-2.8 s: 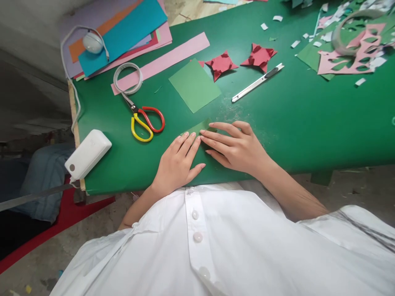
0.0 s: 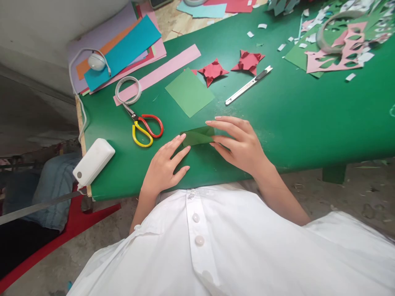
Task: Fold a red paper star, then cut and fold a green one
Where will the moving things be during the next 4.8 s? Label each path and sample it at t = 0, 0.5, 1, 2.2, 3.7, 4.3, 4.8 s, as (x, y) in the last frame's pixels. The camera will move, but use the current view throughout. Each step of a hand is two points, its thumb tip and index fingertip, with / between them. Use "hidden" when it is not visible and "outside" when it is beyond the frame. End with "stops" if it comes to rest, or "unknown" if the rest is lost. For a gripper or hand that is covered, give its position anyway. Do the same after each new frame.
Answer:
small creased green paper: (198, 136) (196, 146) (195, 146) (200, 143) stops
left hand: (187, 165)/(190, 147) (192, 163)/(195, 149) (189, 163)/(190, 158) (194, 165)/(199, 150) (204, 172)/(202, 147) stops
right hand: (212, 142)/(211, 143) (204, 157)/(206, 160) (205, 157)/(200, 153) (208, 139)/(209, 141) (209, 138)/(209, 139) stops

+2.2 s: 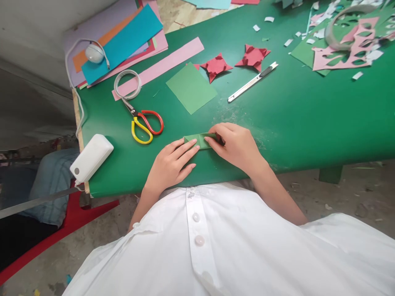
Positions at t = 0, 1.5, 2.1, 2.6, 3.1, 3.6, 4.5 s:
left hand: (194, 163)/(200, 148) (204, 170)/(203, 145) (204, 170)/(204, 146) (202, 169)/(204, 146) (202, 169)/(204, 146) (200, 169)/(204, 146) (190, 173)/(190, 153)
right hand: (209, 136)/(211, 139) (210, 136)/(211, 137) (209, 136)/(209, 136) (209, 136)/(210, 136) (209, 136)/(208, 136) (209, 154)/(200, 149) (210, 157)/(201, 147)

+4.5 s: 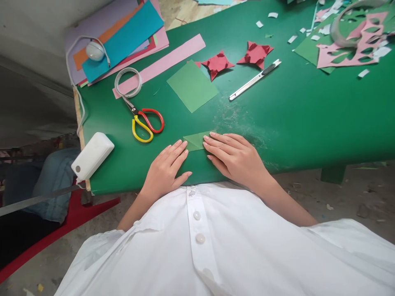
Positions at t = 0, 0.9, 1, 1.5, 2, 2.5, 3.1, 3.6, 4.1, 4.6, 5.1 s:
left hand: (190, 171)/(190, 151) (192, 172)/(191, 151) (192, 172)/(191, 151) (188, 168)/(189, 151) (187, 147)/(187, 135) (187, 144)/(192, 145) (195, 151)/(191, 139) (195, 152)/(192, 142) (194, 152)/(192, 143) (194, 152)/(194, 140) (184, 137)/(191, 126)
right hand: (211, 155)/(202, 146) (217, 150)/(215, 150) (218, 149)/(216, 150) (202, 149)/(210, 129) (204, 145)/(207, 140) (209, 140)/(209, 144) (210, 140)/(209, 144) (207, 146)/(202, 138) (208, 146)/(203, 134) (209, 149)/(203, 145) (213, 138)/(218, 145)

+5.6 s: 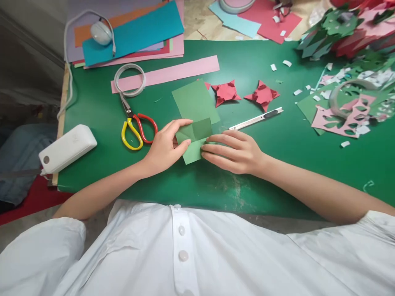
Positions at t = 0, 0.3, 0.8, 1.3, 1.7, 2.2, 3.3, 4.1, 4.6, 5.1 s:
small creased green paper: (195, 141) (203, 144) (205, 139) (204, 137) stops
left hand: (186, 141)/(192, 124) (190, 141)/(196, 130) (197, 149)/(203, 144) (198, 156)/(204, 147) (190, 160)/(195, 155) (192, 166)/(207, 160) (197, 164)/(204, 150) (199, 164)/(203, 152) (198, 169)/(205, 153) (199, 164)/(205, 149)
right hand: (207, 154)/(206, 155) (216, 156)/(214, 158) (217, 149)/(213, 151) (219, 149)/(216, 149) (215, 142)/(216, 143) (211, 138)/(216, 138) (209, 136)/(217, 136) (212, 137)/(222, 134) (213, 137)/(225, 135) (222, 134)/(222, 129)

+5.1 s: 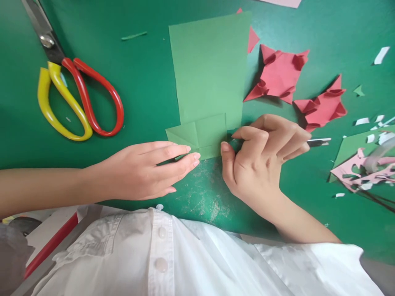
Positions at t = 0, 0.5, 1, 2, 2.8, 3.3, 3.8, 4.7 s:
small creased green paper: (197, 138) (197, 140) (198, 139) (198, 140) (204, 144) (203, 152) (202, 163) (204, 160)
flat green paper square: (210, 73) (210, 73) (210, 73) (211, 71) (202, 60) (211, 53) (212, 59) (212, 59)
left hand: (178, 182)/(194, 162) (168, 187)/(177, 164) (167, 179)/(170, 170) (172, 186)/(188, 165) (173, 174)/(194, 152) (171, 178)/(188, 153) (173, 180)/(189, 165) (174, 181)/(192, 154)
right hand: (226, 144)/(229, 135) (227, 144)/(229, 135) (221, 146)/(225, 138) (229, 148)/(222, 133) (236, 161)/(218, 155) (214, 160)/(210, 162) (205, 179)/(199, 177) (210, 176)/(204, 178)

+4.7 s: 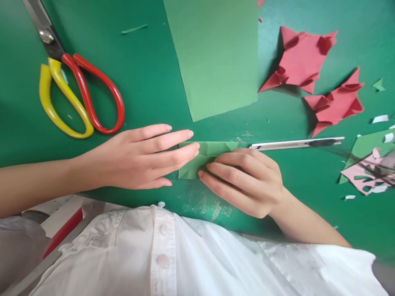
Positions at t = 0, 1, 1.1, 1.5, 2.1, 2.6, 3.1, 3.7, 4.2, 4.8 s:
left hand: (175, 179)/(194, 152) (171, 170)/(171, 166) (170, 172)/(171, 165) (170, 178)/(186, 166) (174, 179)/(191, 168) (177, 185)/(194, 168) (177, 188)/(196, 165) (181, 193)/(203, 165) (182, 191)/(204, 163) (181, 190)/(204, 162)
right hand: (212, 175)/(206, 177) (213, 156)/(213, 160) (212, 154)/(213, 157) (211, 151)/(213, 156) (211, 151)/(213, 156) (211, 151)/(213, 155) (219, 151)/(228, 154) (216, 150)/(227, 152) (218, 151)/(223, 150) (213, 151)/(224, 150)

